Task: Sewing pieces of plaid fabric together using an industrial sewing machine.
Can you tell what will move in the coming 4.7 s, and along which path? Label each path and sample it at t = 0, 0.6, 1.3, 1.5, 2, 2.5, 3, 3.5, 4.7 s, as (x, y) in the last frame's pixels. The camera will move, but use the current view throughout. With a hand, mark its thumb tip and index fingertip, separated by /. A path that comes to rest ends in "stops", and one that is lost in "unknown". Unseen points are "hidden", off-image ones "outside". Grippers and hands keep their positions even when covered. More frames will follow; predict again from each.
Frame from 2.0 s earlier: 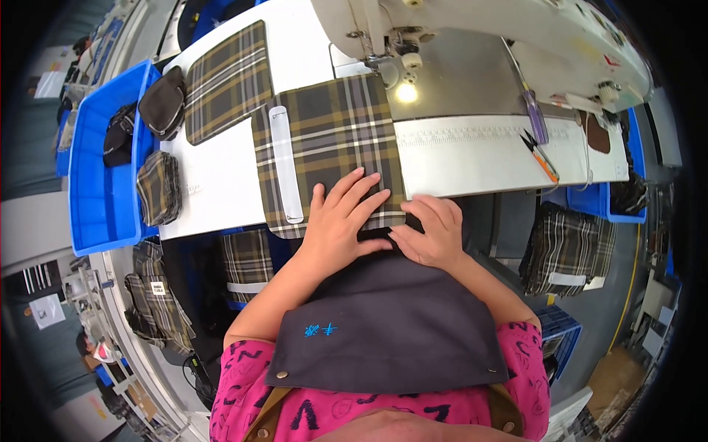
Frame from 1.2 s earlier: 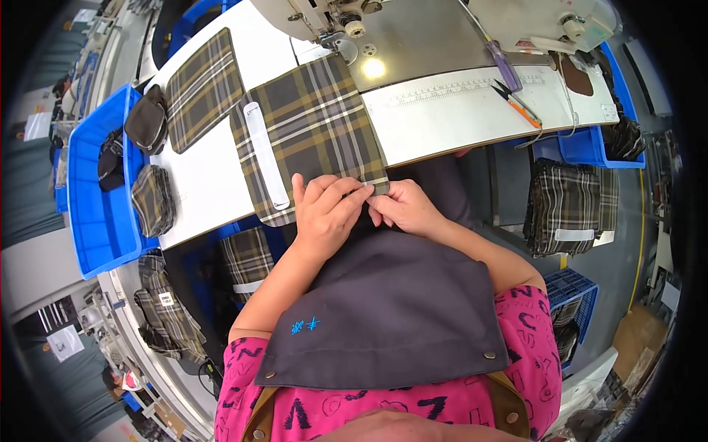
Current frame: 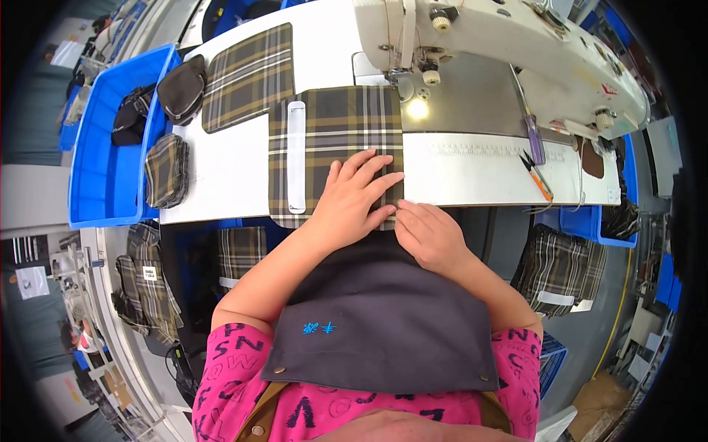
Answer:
plaid fabric panel with grey strip: (336, 152) (333, 131) (329, 100) (328, 92) (326, 70) (325, 56) (323, 55) (325, 55) (293, 217)
left hand: (388, 208)/(399, 177) (389, 188)/(400, 151) (392, 150)/(398, 116) (389, 139)/(396, 106) (387, 117)/(376, 93) (383, 92)/(384, 69) (380, 83)/(380, 63) (377, 82)/(376, 62) (252, 227)/(249, 219)
right hand: (405, 234)/(403, 226) (409, 207)/(405, 199) (410, 167)/(408, 161) (407, 155)/(408, 151) (406, 132)/(402, 123) (404, 132)/(402, 104) (405, 130)/(402, 105) (407, 129)/(404, 106) (355, 212)/(340, 190)

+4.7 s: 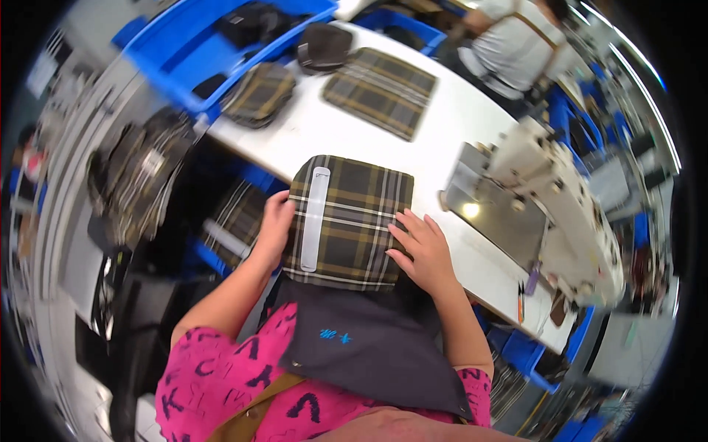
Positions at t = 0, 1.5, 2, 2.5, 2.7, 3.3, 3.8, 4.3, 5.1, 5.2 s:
plaid fabric panel with grey strip: (347, 223) (239, 210) stops
plain plaid fabric panel: (381, 92) (381, 92) (378, 89) (382, 83) (396, 108) (402, 195) (405, 203) (405, 198) (403, 203) (398, 200)
plaid fabric panel with grey strip: (142, 177) (142, 177) (142, 177) (142, 177) (142, 177) (142, 177) (142, 177) (147, 178) (176, 118) (248, 101)
left hand: (292, 203)/(288, 194) (287, 158)/(284, 154) (398, 129)/(390, 127) (392, 111)/(388, 112) (398, 142)/(394, 140) (405, 264)/(414, 243) (224, 157)/(218, 151) (168, 174)/(160, 176) (168, 108)/(159, 109) (223, 78)/(227, 67)
right hand: (391, 252)/(393, 229) (370, 239)/(369, 215) (369, 224)/(369, 207) (384, 157)/(397, 139) (384, 163)/(395, 144) (431, 228)/(445, 211) (440, 232)/(452, 213) (442, 228)/(453, 210) (439, 231)/(452, 213) (431, 231)/(446, 212)

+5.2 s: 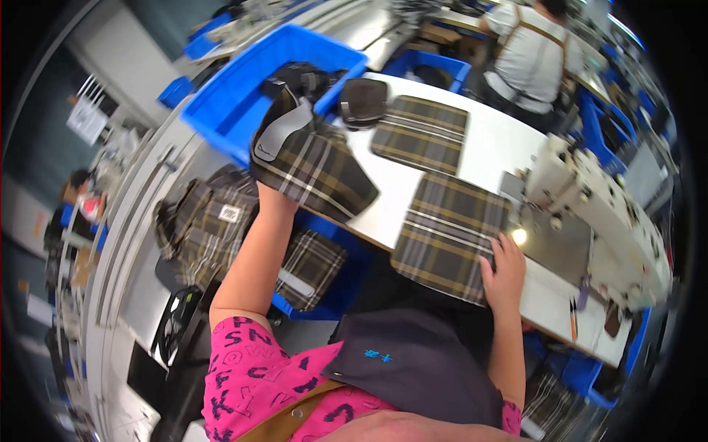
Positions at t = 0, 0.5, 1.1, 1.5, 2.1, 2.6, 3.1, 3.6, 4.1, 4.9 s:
plaid fabric panel with grey strip: (308, 160) (452, 241) (460, 252) (458, 249) (462, 250) (463, 248) (467, 243) (468, 238) (469, 240) (472, 244)
left hand: (282, 140)/(284, 131) (380, 229)/(374, 205) (498, 217)/(495, 210) (493, 216)/(487, 209) (493, 211)/(486, 209) (495, 211)/(495, 208) (499, 229)/(509, 219) (502, 226)/(511, 216) (493, 249)/(505, 233) (454, 303)/(469, 303)
right hand: (484, 261)/(495, 241) (482, 266)/(488, 241) (479, 277)/(489, 255) (480, 283)/(484, 273) (482, 290)/(487, 280) (483, 292)/(487, 281) (488, 290)/(491, 276) (490, 289)/(494, 272) (490, 292)/(494, 278) (457, 308)/(448, 317)

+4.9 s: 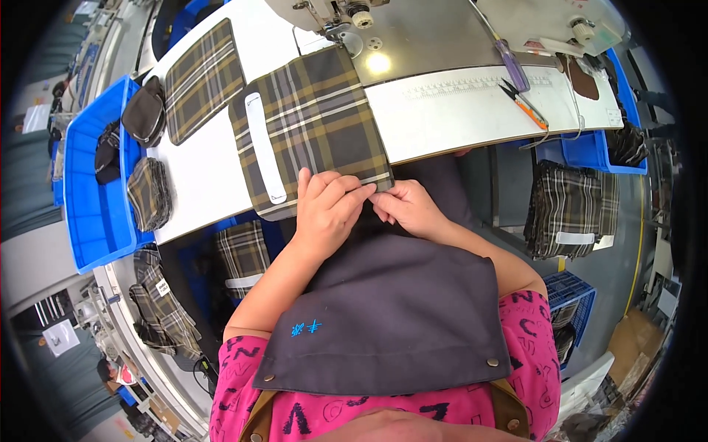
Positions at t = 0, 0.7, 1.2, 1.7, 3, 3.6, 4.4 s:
plaid fabric panel with grey strip: (311, 130) (308, 129) (292, 127) (284, 104) (267, 51) (264, 34) (268, 35)
left hand: (358, 197)/(369, 186) (362, 194)/(370, 186) (366, 179)/(370, 144) (362, 158)/(365, 124) (343, 84)/(336, 62) (333, 57)/(331, 41) (332, 55)/(329, 41)
right hand: (370, 196)/(371, 211) (402, 189)/(399, 182) (393, 195)/(389, 187) (386, 162)/(381, 156) (371, 92)/(360, 79) unknown

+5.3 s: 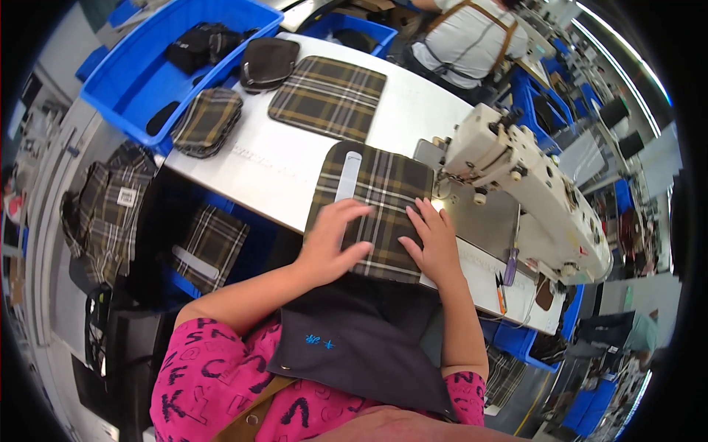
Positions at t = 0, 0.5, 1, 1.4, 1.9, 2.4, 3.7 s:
plaid fabric panel with grey strip: (372, 210) (243, 231) (206, 237) stops
plain plaid fabric panel: (329, 97) (329, 97) (329, 97) (329, 97) (330, 97) (329, 96) (363, 205)
left hand: (361, 244)/(359, 208) (211, 239)/(218, 237) (188, 260)/(187, 265) (255, 164)/(245, 155) (354, 130)/(346, 128) (347, 124)/(343, 125) (346, 243)/(346, 220)
right hand: (402, 237)/(411, 206) (310, 251)/(300, 216) (312, 250)/(301, 215) (306, 249)/(299, 215) (302, 248)/(299, 218) (341, 160)/(356, 136) (395, 239)/(408, 216)

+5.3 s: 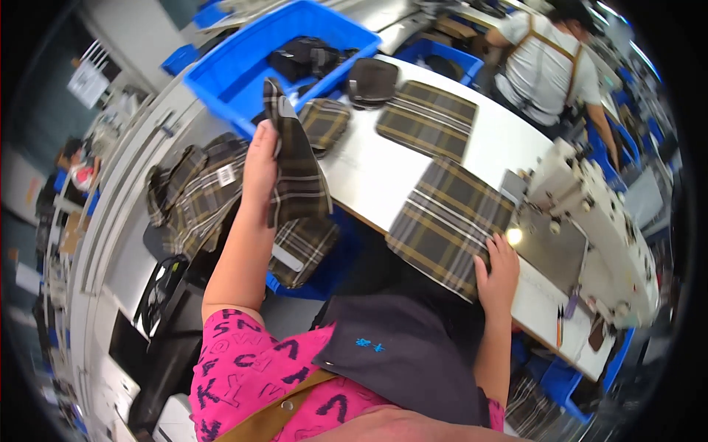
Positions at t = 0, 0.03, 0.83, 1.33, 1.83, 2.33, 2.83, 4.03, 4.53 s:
plain plaid fabric panel: (451, 225) (450, 225) (474, 230) (488, 233) (451, 289) hidden hidden hidden hidden
plaid fabric panel with grey strip: (297, 166) (314, 167) (461, 223) (439, 221) (451, 224) (451, 230) stops
left hand: (271, 124)/(286, 121) (289, 121)/(303, 121) (407, 220)/(407, 209) (492, 201)/(494, 196) (496, 192)/(490, 191) (495, 199)/(488, 194) (497, 202)/(493, 193) (501, 229)/(509, 215) (501, 226)/(511, 212)

